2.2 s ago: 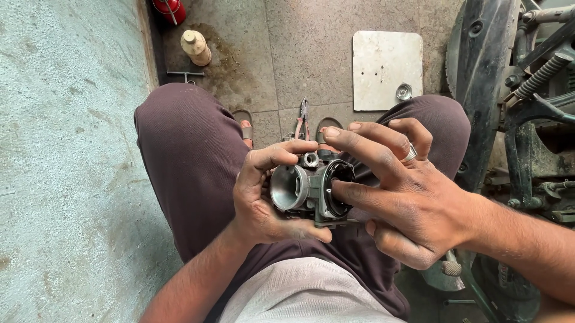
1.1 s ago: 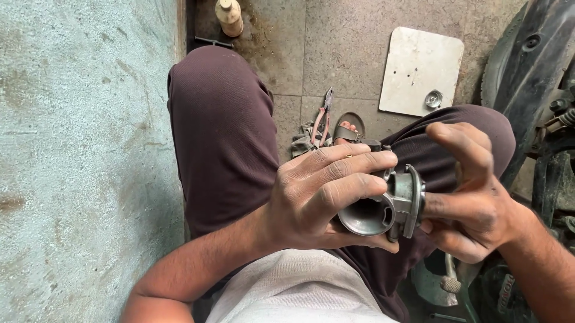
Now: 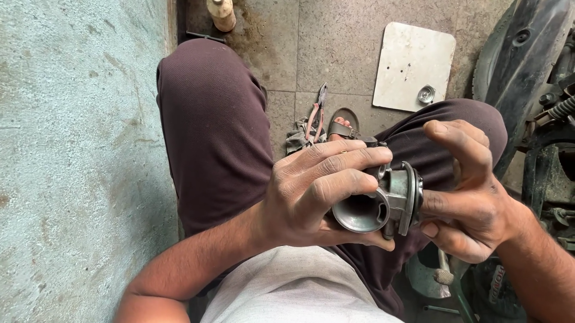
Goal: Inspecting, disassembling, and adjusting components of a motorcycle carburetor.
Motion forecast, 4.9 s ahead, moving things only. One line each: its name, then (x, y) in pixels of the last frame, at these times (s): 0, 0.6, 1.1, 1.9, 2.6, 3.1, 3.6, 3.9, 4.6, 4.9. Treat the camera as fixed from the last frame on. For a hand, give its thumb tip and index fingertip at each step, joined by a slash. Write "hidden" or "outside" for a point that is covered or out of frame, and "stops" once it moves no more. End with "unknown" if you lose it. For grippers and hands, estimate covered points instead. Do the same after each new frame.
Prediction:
grey metal carburetor: (379, 197) (366, 195) (362, 193) (364, 194) (374, 197) (383, 199) (362, 189) (379, 184) (338, 175) (341, 176)
left hand: (392, 250)/(366, 182) (372, 254)/(347, 170) (369, 252)/(342, 169) (373, 253)/(344, 170) (386, 253)/(357, 179) (396, 252)/(368, 186) (363, 245)/(333, 143) (375, 247)/(347, 128) (314, 142)/(338, 135) (316, 137)/(340, 137)
right hand: (431, 221)/(400, 200) (405, 227)/(388, 196) (434, 232)/(385, 195) (411, 252)/(391, 200) (441, 256)/(411, 196) (459, 252)/(412, 198) (451, 237)/(450, 153) (371, 262)/(427, 146) (395, 249)/(389, 182) (381, 228)/(350, 187)

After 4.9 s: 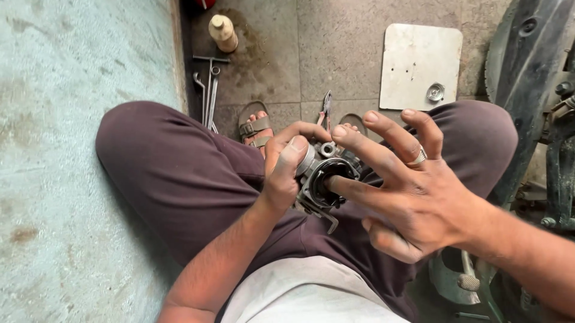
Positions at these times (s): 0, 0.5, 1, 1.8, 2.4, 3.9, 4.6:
grey metal carburetor: (327, 177) (325, 180) (323, 183) (321, 183) (321, 184) (323, 188) (318, 186)
right hand: (368, 223)/(336, 187) (367, 210)/(334, 192) (359, 213)/(343, 194) (356, 214)/(340, 195) (354, 210)/(342, 194) (387, 224)/(369, 199) (359, 217)/(353, 192)

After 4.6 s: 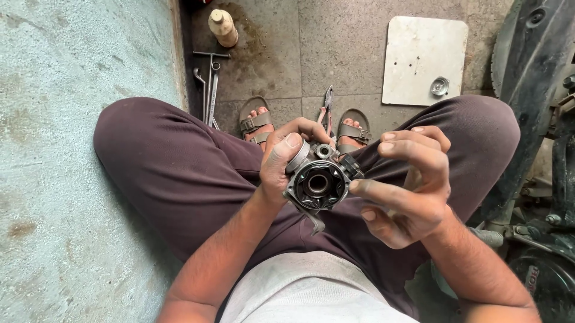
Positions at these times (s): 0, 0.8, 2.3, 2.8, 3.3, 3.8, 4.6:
grey metal carburetor: (320, 179) (321, 175) (322, 163) (326, 163) (325, 163) (321, 166) (320, 177)
left hand: (295, 138)/(324, 139) (292, 132)/(323, 139) (286, 112)/(323, 127) (290, 118)/(323, 128) (290, 116)/(326, 128) (289, 118)/(322, 135) (290, 122)/(328, 142)
right hand: (363, 212)/(356, 186) (358, 221)/(348, 194) (351, 198)/(347, 177) (344, 202)/(340, 185) (378, 206)/(370, 168) (358, 203)/(349, 171) (385, 198)/(374, 162)

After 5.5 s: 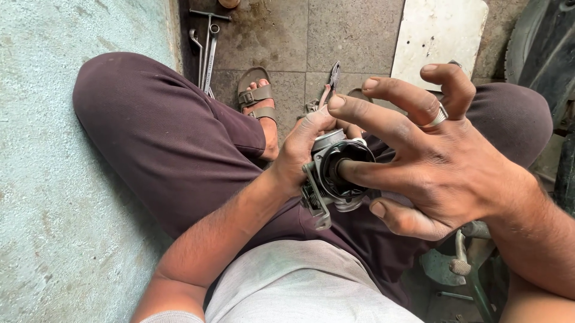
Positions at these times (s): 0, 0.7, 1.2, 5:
left hand: (328, 107)/(353, 135) (338, 112)/(362, 139) (332, 114)/(363, 125) unknown
right hand: (376, 203)/(351, 174) (385, 200)/(364, 180) (389, 207)/(364, 177) (510, 162)/(469, 125)

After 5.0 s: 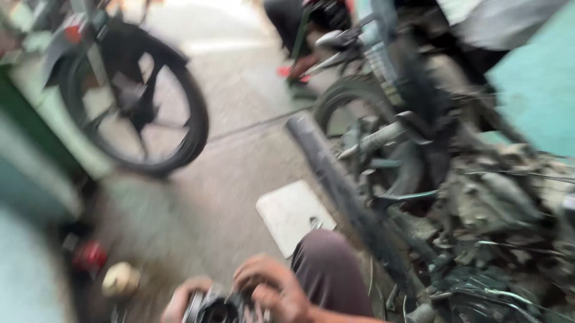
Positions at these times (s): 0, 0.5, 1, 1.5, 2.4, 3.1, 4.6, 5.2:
grey metal carburetor: hidden (219, 301) (209, 308) (207, 312) (212, 308) (217, 314) (206, 287) (195, 310)
right hand: (261, 286)/(243, 279) (246, 286)/(225, 269) (236, 313)/(214, 285) outside/(213, 295) (239, 319)/(222, 297) outside/(228, 298) (232, 317)/(222, 261) outside/(225, 268)

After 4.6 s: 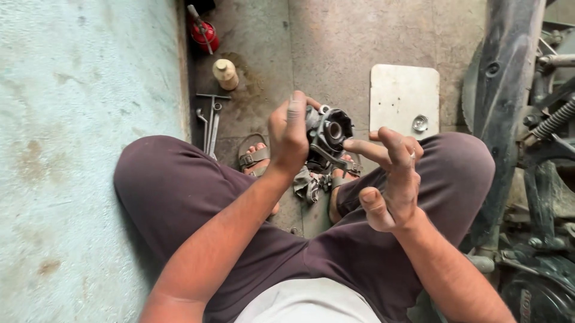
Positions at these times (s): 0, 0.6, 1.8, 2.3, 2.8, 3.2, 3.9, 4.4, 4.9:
grey metal carburetor: (327, 135) (312, 149) (254, 124) (235, 136) (210, 152) (180, 171) (215, 164) (210, 184) (163, 301)
left hand: (296, 95)/(319, 114) (277, 93)/(318, 111) (209, 104)/(246, 122) unknown
right hand: (360, 190)/(385, 126) (373, 208)/(396, 140) (420, 132)/(427, 130) (442, 100)/(440, 103) (344, 226)/(339, 225) (427, 163)/(422, 160) (505, 153)/(473, 137) (498, 77)/(491, 74) (320, 91)/(316, 85)

